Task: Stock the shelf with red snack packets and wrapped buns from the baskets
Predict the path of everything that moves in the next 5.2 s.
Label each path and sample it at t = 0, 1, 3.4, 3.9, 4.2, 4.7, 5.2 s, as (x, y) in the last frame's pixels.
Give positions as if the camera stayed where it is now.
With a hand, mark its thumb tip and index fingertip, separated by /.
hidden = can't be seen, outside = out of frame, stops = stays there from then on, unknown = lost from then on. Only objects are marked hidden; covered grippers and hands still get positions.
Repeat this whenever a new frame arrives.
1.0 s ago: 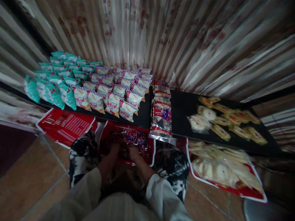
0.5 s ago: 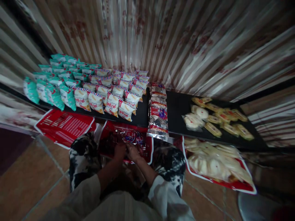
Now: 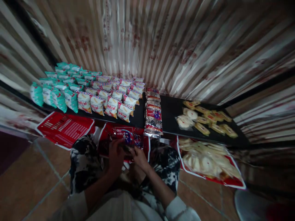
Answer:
red and silver snack packet: (128, 151) (160, 127) (157, 108) stops
red and silver snack packet: hidden hidden hidden hidden (126, 149) (125, 148) (137, 151)
left hand: (120, 148)/(122, 142) (154, 131)/(152, 124) (123, 152)/(124, 149) (119, 150)/(120, 151) unknown
right hand: (130, 149)/(128, 151) (166, 131)/(165, 125) unknown

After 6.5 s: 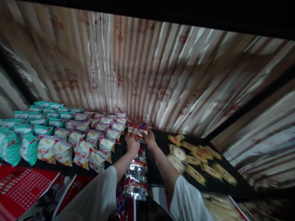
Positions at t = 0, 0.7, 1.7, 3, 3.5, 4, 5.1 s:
red and silver snack packet: (138, 131) (136, 129) (135, 137) (135, 147) (135, 147) (135, 147) hidden
red and silver snack packet: hidden hidden hidden hidden hidden (103, 220) (145, 148)
left hand: (135, 139)/(136, 134) (134, 135)/(133, 131) (132, 154)/(136, 148) outside unknown
right hand: (142, 132)/(143, 128) (139, 129)/(140, 128) (136, 143)/(134, 140) unknown

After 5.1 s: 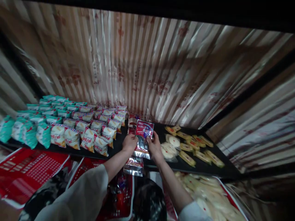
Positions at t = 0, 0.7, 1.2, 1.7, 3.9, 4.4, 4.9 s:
red and silver snack packet: (143, 137) (136, 124) stops
left hand: (137, 138)/(137, 138) (133, 126)/(133, 124) (133, 128)/(132, 126) (132, 129)/(131, 127) unknown
right hand: (147, 136)/(151, 131) (141, 124)/(142, 121) (137, 122)/(137, 120) (131, 123)/(132, 120) unknown

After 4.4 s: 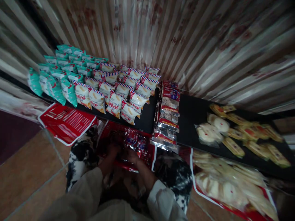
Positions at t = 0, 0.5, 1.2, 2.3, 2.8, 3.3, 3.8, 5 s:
red and silver snack packet: hidden (125, 150) (134, 152) (178, 115) (173, 113) (172, 110) stops
left hand: (120, 143)/(118, 145) (121, 143)/(122, 143) (121, 156)/(122, 147) (173, 122)/(173, 111) (167, 120)/(166, 113) (166, 122)/(164, 115) (167, 124)/(166, 118) (124, 155)/(125, 157)

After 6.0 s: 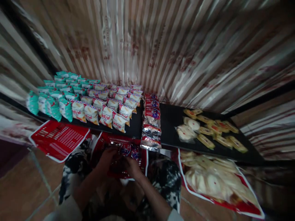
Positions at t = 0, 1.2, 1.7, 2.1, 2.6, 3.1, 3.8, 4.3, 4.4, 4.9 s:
red and silver snack packet: (120, 162) (139, 154) (164, 150) (166, 143) (154, 133) (153, 132) (154, 130) (153, 128) stops
left hand: (119, 148)/(120, 148) (134, 159)/(132, 162) (162, 161)/(159, 152) (164, 149)/(159, 137) (151, 136)/(145, 125) (149, 136)/(146, 128) (158, 130)/(160, 123) (161, 129)/(157, 121) stops
right hand: (125, 164)/(119, 162) (144, 162)/(142, 152) (170, 155)/(170, 147) (174, 144)/(174, 137) (160, 130)/(163, 122) (162, 130)/(159, 125) (162, 131)/(158, 127) (169, 126)/(164, 123) (169, 123)/(163, 120) (166, 116)/(159, 114)

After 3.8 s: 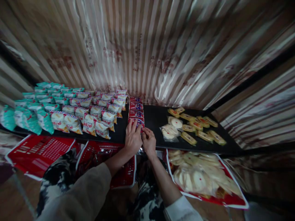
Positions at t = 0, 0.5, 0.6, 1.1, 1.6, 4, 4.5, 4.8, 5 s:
red and silver snack packet: (136, 115) (136, 115) (136, 115) (136, 115) (136, 114) (132, 111) stops
red and silver snack packet: (136, 132) (136, 131) (136, 130) (135, 130) (135, 130) (129, 127) stops
left hand: (139, 132)/(141, 125) (143, 131)/(140, 123) (144, 131)/(140, 123) (143, 132)/(140, 123) (143, 132)/(140, 123) (135, 130)/(134, 121) stops
right hand: (144, 133)/(141, 129) (150, 127)/(147, 124) (151, 123)/(147, 121) (149, 117)/(143, 116) (150, 118)/(142, 116) unknown

